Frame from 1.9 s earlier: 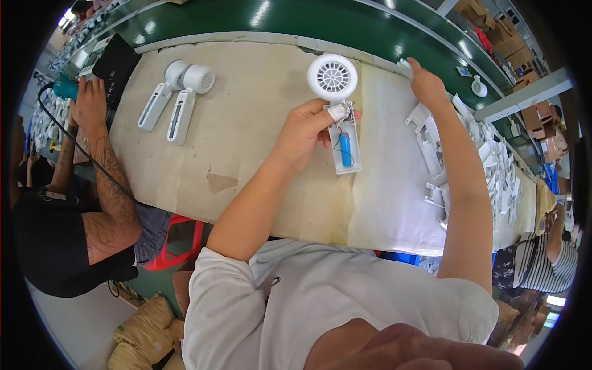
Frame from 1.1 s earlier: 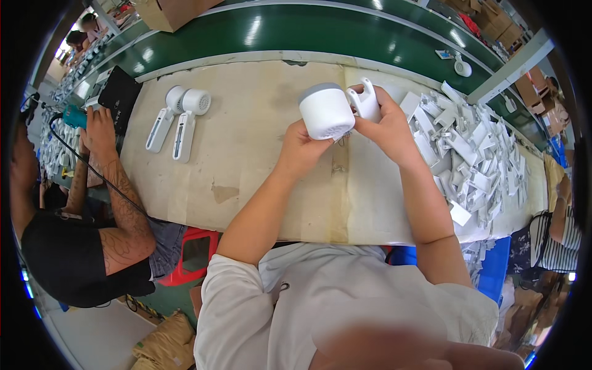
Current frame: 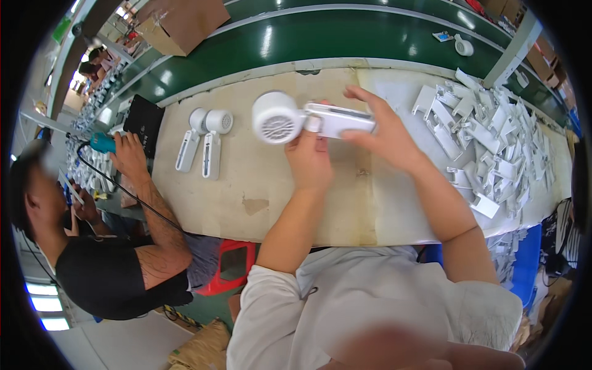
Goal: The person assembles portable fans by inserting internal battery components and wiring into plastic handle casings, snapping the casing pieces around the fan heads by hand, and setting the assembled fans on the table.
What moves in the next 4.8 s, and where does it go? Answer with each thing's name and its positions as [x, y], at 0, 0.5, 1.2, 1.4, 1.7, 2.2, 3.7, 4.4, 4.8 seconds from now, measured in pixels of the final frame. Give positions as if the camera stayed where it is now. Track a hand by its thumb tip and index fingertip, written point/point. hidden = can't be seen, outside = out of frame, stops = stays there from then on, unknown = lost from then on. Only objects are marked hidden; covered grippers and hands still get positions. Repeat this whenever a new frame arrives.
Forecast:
white portable fan with blue battery: [298, 119] [283, 121] [241, 125] stops
white plastic handle cover: [340, 122] [331, 135] [233, 151] stops
white portable fan with blue battery: [459, 43] [459, 43] [443, 34] [446, 39] [429, 32] [339, 101] [361, 138] [374, 147] [341, 122]
left hand: [315, 119]/[310, 104] [302, 122]/[300, 105] [272, 133]/[254, 110] [304, 143]/[293, 115] [327, 147]/[322, 124] [321, 114]/[351, 129] [357, 153]/[355, 144] [370, 169]/[364, 157] [345, 124]/[360, 127]
right hand: [349, 132]/[352, 94] [343, 143]/[348, 147] [435, 42]/[437, 31] [446, 43]/[461, 36] [440, 41]/[442, 25] [382, 81]/[364, 61] [397, 140]/[388, 100] [393, 149]/[376, 125] [436, 109]/[419, 92]

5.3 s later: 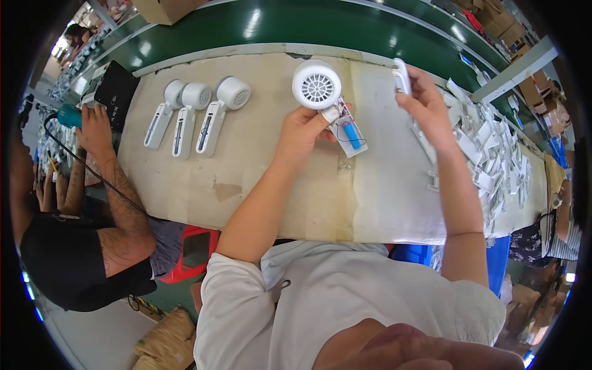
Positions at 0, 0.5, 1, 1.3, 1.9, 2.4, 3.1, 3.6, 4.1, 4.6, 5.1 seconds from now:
white portable fan with blue battery: [327, 104] [342, 115] [323, 107] [305, 99] [273, 102] [286, 97] [239, 109] [231, 109] stops
white plastic handle cover: [401, 81] [372, 103] [382, 93] [344, 119] [319, 109] [313, 126] [214, 144] [217, 136] stops
white portable fan with blue battery: [477, 72] [477, 72] [477, 72] [477, 72] [477, 72] [477, 72] [477, 72] [445, 55] [381, 50] [365, 129] [350, 135]
left hand: [334, 109]/[339, 102] [344, 131]/[348, 120] [331, 113]/[337, 103] [316, 104]/[318, 91] [286, 100]/[287, 86] [300, 106]/[300, 96] [251, 110]/[240, 88] [312, 136]/[313, 113] [311, 109]/[329, 111] [350, 140]/[361, 136] [332, 146]/[324, 128]
right hand: [395, 101]/[393, 75] [360, 118]/[360, 91] [372, 101]/[365, 80] [346, 137]/[348, 95] [342, 126]/[345, 108] [322, 144]/[325, 140] [413, 64]/[412, 56] [446, 65]/[455, 53] [411, 59]/[398, 30] [390, 115]/[365, 110] [384, 132]/[357, 120]

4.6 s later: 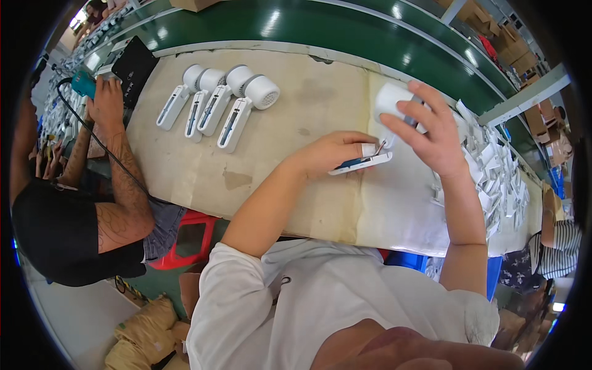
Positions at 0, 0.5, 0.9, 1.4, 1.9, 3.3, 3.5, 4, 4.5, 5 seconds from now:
white portable fan with blue battery: [387, 134] [372, 135] [376, 132] [383, 133] [390, 143] [367, 106] [372, 110] [388, 120] [378, 129] [372, 117]
white plastic handle cover: hidden hidden hidden hidden [439, 130] [434, 125] [415, 121] [418, 111] [406, 129] [412, 125]
left hand: [367, 144]/[376, 143] [346, 149]/[341, 131] [348, 126]/[358, 123] [356, 137]/[356, 131] [363, 159]/[358, 146] [352, 115]/[360, 109] [356, 120]/[362, 115] [358, 139]/[359, 129] [348, 143]/[347, 126] [347, 133]/[348, 124]
right hand: [407, 126]/[387, 117] [397, 142]/[375, 127] [391, 132]/[379, 116] [395, 141]/[398, 121] [396, 158]/[394, 120] [433, 142]/[435, 123] [396, 131]/[399, 104] [392, 126]/[398, 92] [379, 154]/[386, 112] [389, 132]/[390, 106]

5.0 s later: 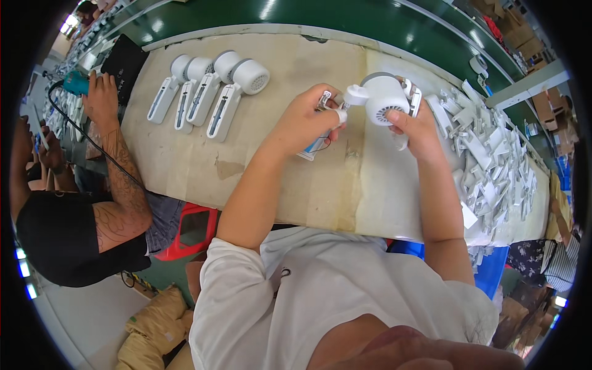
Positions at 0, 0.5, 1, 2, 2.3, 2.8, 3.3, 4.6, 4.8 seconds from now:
white portable fan with blue battery: [359, 100] [361, 94] [363, 104] [341, 102] [322, 83] [333, 99] [286, 81] [263, 89] [263, 89]
white plastic handle cover: [412, 106] [415, 109] [417, 109] [429, 101] [382, 110] [366, 109] [336, 98] [244, 116] [244, 116]
white portable fan with blue battery: [481, 73] [481, 73] [481, 73] [481, 73] [481, 73] [481, 73] [481, 73] [436, 48] [430, 35]
left hand: [340, 116]/[342, 107] [342, 105]/[345, 103] [347, 116]/[346, 113] [349, 109]/[354, 102] [332, 89]/[335, 77] [350, 106]/[350, 91] [302, 80]/[312, 68] [310, 114]/[302, 90] [329, 116]/[330, 104]
right hand: [387, 114]/[388, 85] [402, 99]/[389, 84] [397, 114]/[395, 75] [410, 95]/[398, 71] [368, 122]/[380, 83] [355, 118]/[370, 76] [355, 110]/[350, 109] [440, 66]/[446, 63] [428, 47]/[433, 43]

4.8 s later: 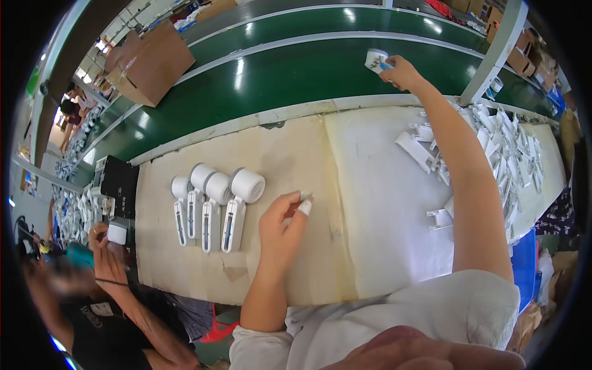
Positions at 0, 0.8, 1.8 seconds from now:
white portable fan with blue battery: [381, 64] [312, 216] [328, 204]
left hand: [304, 206]/[302, 192] [267, 189]/[290, 186] [316, 203]/[319, 198]
right hand: [384, 78]/[388, 68] [330, 218]/[326, 164] [361, 177]/[348, 168]

